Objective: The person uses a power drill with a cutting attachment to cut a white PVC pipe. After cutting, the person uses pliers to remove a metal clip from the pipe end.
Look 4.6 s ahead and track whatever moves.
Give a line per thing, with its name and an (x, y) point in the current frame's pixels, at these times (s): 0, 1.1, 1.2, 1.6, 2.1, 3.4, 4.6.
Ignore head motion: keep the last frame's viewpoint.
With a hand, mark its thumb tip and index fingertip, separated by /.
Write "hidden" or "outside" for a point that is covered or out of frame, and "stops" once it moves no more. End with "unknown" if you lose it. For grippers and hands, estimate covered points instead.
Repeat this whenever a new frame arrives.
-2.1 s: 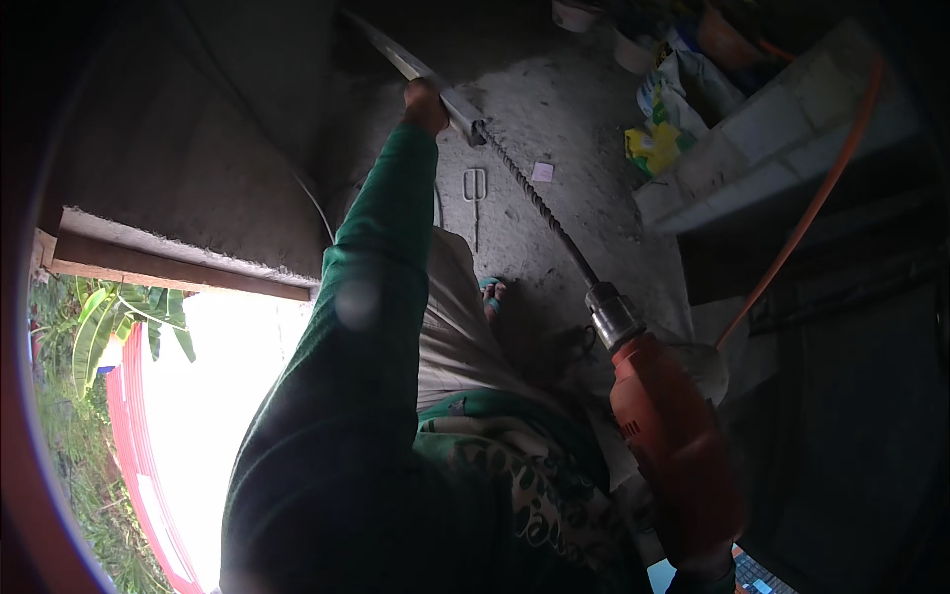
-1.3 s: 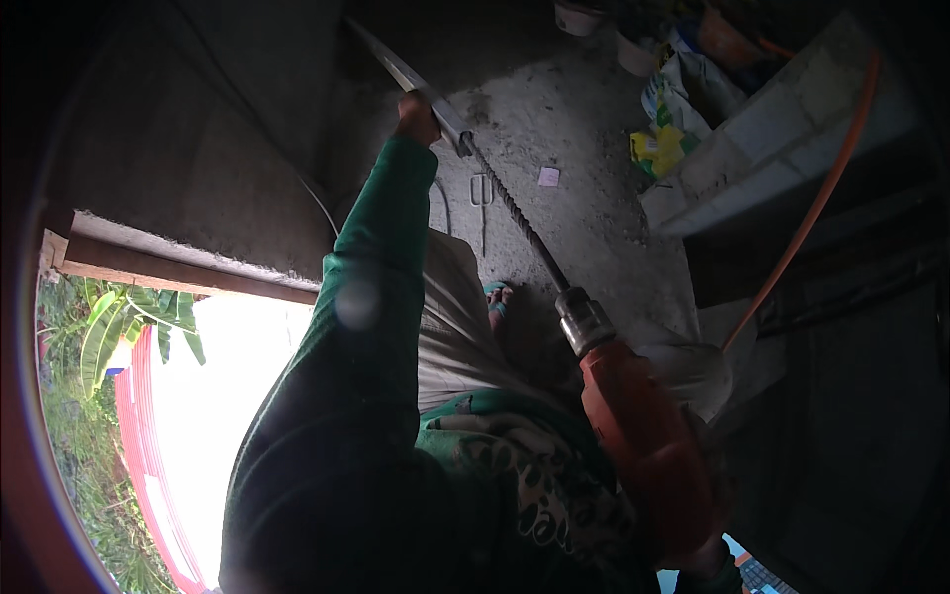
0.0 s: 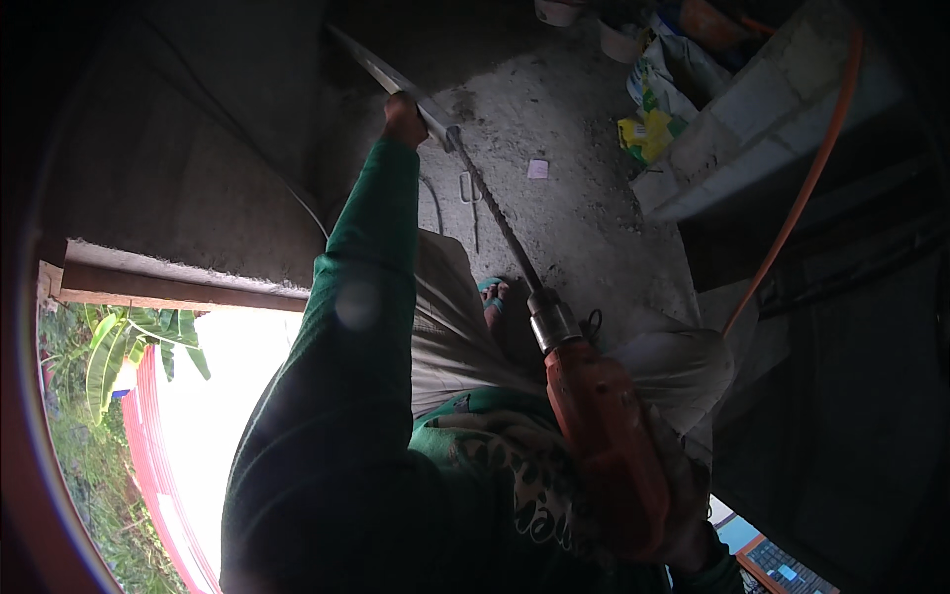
long gray rectangular tube: (405, 89) (392, 85) (390, 92) (402, 89) (395, 87) (402, 97) (393, 110)
left hand: (403, 88)/(415, 84) (399, 70)/(400, 80) (401, 76)/(401, 80) (418, 99)/(426, 85) (410, 89)/(421, 83) (425, 86)/(426, 90) (410, 103)/(409, 107)
right hand: (579, 513)/(609, 443) (571, 510)/(632, 421) (575, 510)/(629, 421) (573, 506)/(629, 428) (593, 486)/(622, 435) (590, 494)/(630, 425) (592, 476)/(621, 405)

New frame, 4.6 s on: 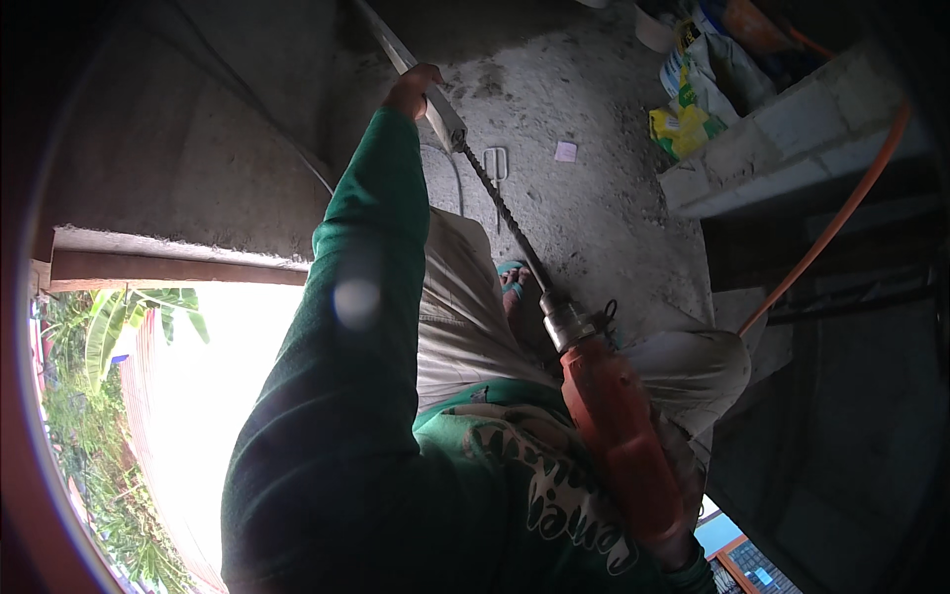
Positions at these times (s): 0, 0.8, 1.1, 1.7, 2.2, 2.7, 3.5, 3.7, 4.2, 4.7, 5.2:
orange power drill with long bit: (607, 396) (601, 400) (603, 398) (597, 397) (608, 400) (603, 395) (599, 396) (596, 396) (589, 396) (584, 397) (576, 399)
right hand: (610, 485)/(644, 414) (585, 511)/(637, 426) (588, 503)/(646, 419) (584, 498)/(641, 422) (579, 509)/(637, 421) (587, 505)/(646, 414) (576, 508)/(640, 420) (579, 515)/(638, 421) (578, 517)/(625, 426) (575, 513)/(628, 421) (577, 502)/(615, 430)

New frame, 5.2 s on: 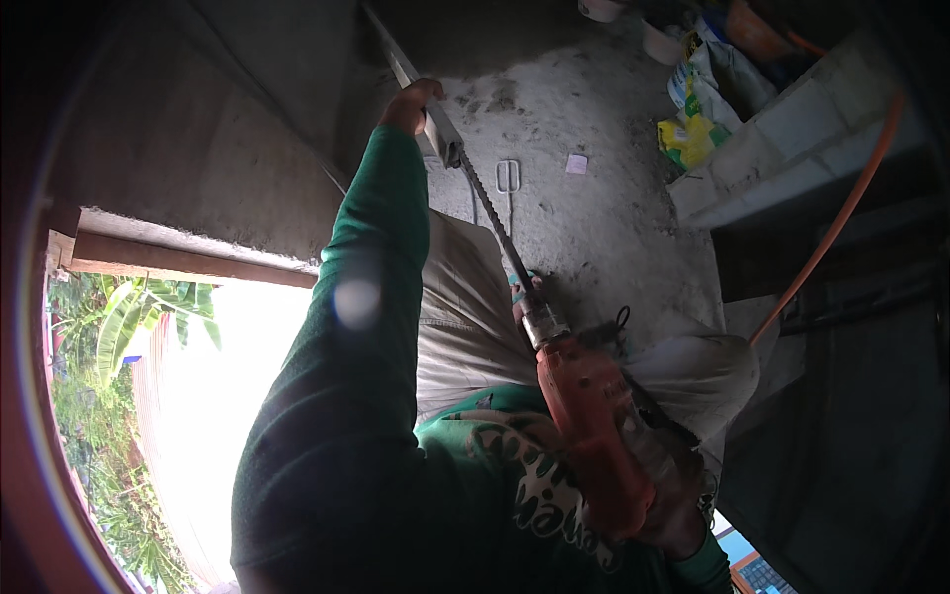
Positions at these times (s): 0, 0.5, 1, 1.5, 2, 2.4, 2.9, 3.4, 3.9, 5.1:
orange power drill with long bit: (582, 396) (636, 391) (661, 396) (680, 374) (700, 360) (687, 359) (662, 373) (638, 379) (599, 381) (621, 375)
long gray rectangular tube: (417, 89) (427, 76) (421, 76) (423, 77) (431, 80) (428, 83) (424, 81) (415, 84) (419, 86) (434, 74)
left hand: (442, 90)/(438, 91) (449, 71)/(442, 74) (438, 69)/(434, 72) (441, 70)/(437, 74) (446, 71)/(448, 76) (443, 75)/(447, 81) (442, 73)/(443, 77) (431, 79)/(432, 83) (439, 85)/(440, 90) (456, 70)/(452, 75)
right hand: (582, 503)/(620, 427) (636, 490)/(657, 434) (653, 492)/(664, 450) (664, 476)/(676, 436) (674, 486)/(705, 417) (682, 475)/(691, 427) (659, 485)/(672, 421) (638, 478)/(655, 408) (585, 506)/(633, 414) (635, 454)/(636, 420)

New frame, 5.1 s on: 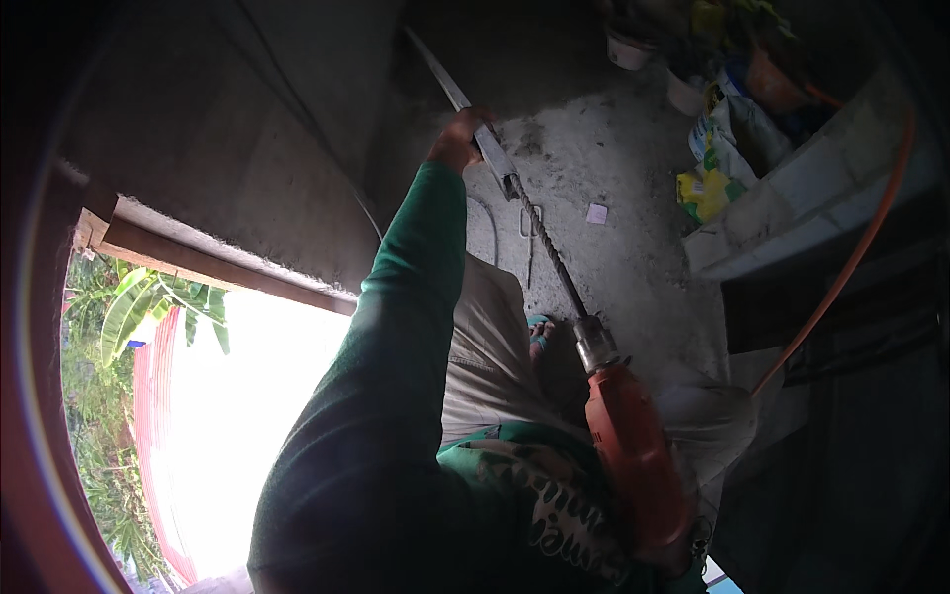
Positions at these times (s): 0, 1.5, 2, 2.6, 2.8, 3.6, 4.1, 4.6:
orange power drill with long bit: (625, 422) (716, 449) (714, 430) (724, 418) (721, 418) (719, 406) stops
long gray rectangular tube: (469, 116) (472, 82) (464, 90) (467, 93) (479, 98) (509, 96) (491, 90) (487, 94)
left hand: (489, 114)/(486, 118) (463, 58)/(479, 69) (451, 69)/(478, 68) (440, 72)/(467, 66) (450, 73)/(483, 73) (519, 99)/(525, 80) (493, 81)/(515, 78) (463, 78)/(498, 74)
right hand: (632, 495)/(636, 464) (696, 462)/(704, 432) (686, 446)/(695, 413) (700, 399)/(713, 363) (704, 368)/(715, 329) (705, 325)/(716, 283) (701, 320)/(713, 277) (698, 318)/(711, 271)

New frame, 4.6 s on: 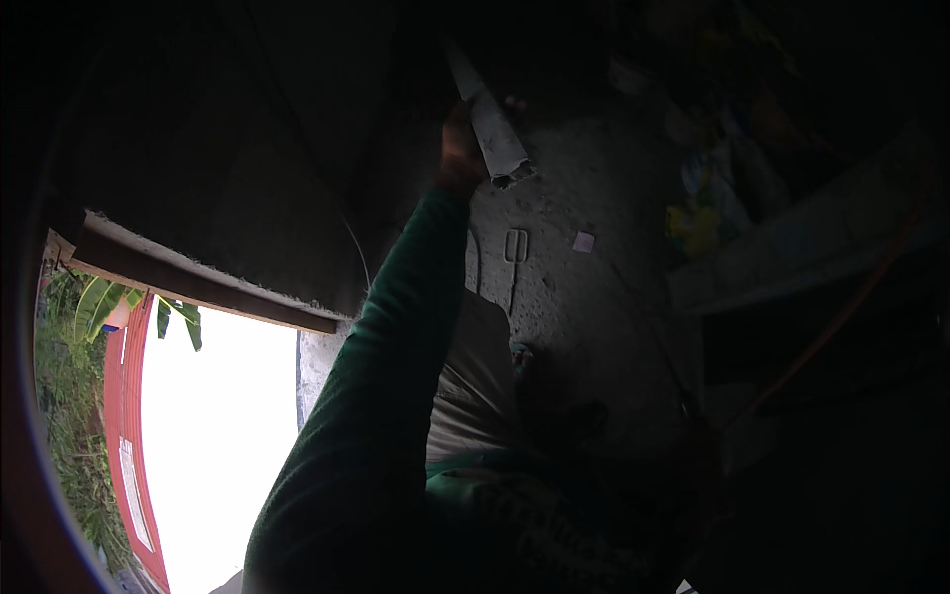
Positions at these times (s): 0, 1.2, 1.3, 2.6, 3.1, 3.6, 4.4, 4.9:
orange power drill with long bit: (701, 456) (704, 452) (704, 454) (657, 452) (650, 426) (649, 416) (654, 438) (665, 430)
long gray rectangular tube: (487, 114) (570, 201) (571, 200) (528, 240) (533, 247) (534, 244) (532, 236) (526, 238)
left hand: (464, 95)/(501, 93) (589, 193)/(587, 199) (590, 194)/(586, 202) (545, 267)/(535, 260) (536, 283)/(531, 270) (533, 279)/(532, 266) (538, 261)/(533, 260) (540, 269)/(529, 263)
right hand: (686, 367)/(702, 321) (692, 507)/(732, 465) (691, 514)/(731, 473) (662, 511)/(688, 451) (664, 481)/(677, 428) (660, 471)/(672, 411) (669, 486)/(677, 438) (676, 474)/(687, 422)

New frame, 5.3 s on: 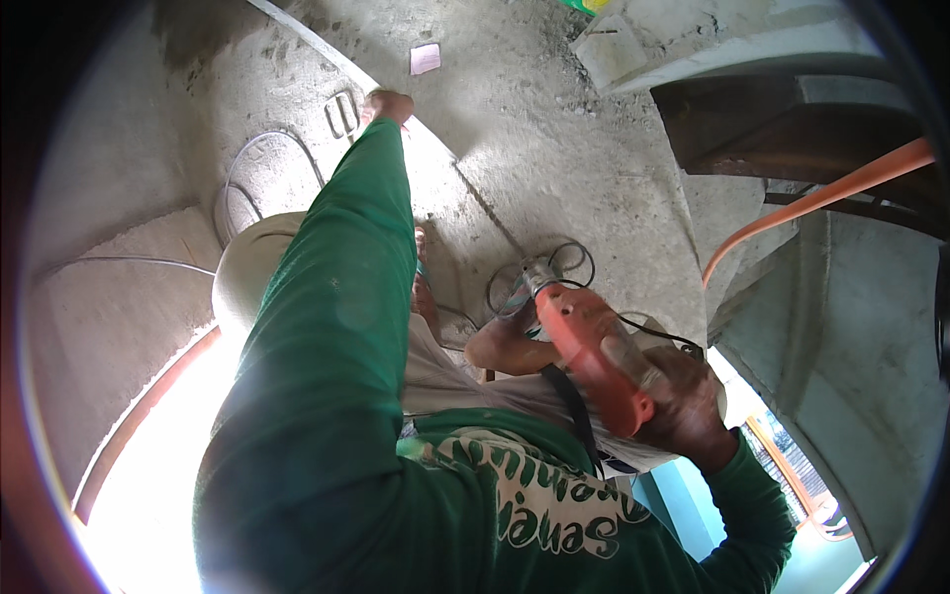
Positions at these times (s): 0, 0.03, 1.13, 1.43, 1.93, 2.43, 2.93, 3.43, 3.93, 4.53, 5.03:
orange power drill with long bit: (586, 345) (580, 350) (567, 346) (576, 338) (576, 333) (569, 330) (547, 346) (528, 352) (547, 353) (585, 358) (601, 476)
long gray rectangular tube: (376, 91) (375, 90) (381, 90) (382, 92) (383, 93) (385, 93) (384, 92) (387, 89) (391, 85) (396, 76) (353, 74)
left hand: (397, 105)/(395, 114) (398, 105)/(396, 115) (401, 103)/(397, 113) (402, 107)/(395, 113) (402, 105)/(399, 115) (404, 101)/(400, 111) (406, 100)/(400, 110) (409, 104)/(397, 108) (413, 99)/(401, 102) (417, 83)/(407, 92) (382, 63)/(383, 70)
right hand: (615, 411)/(608, 349) (612, 413)/(600, 357) (600, 404)/(585, 346) (609, 403)/(595, 334) (610, 410)/(602, 329) (606, 400)/(597, 324) (584, 407)/(566, 345) (566, 407)/(538, 354) (583, 407)/(554, 362) (617, 431)/(604, 376) (634, 537)/(659, 509)

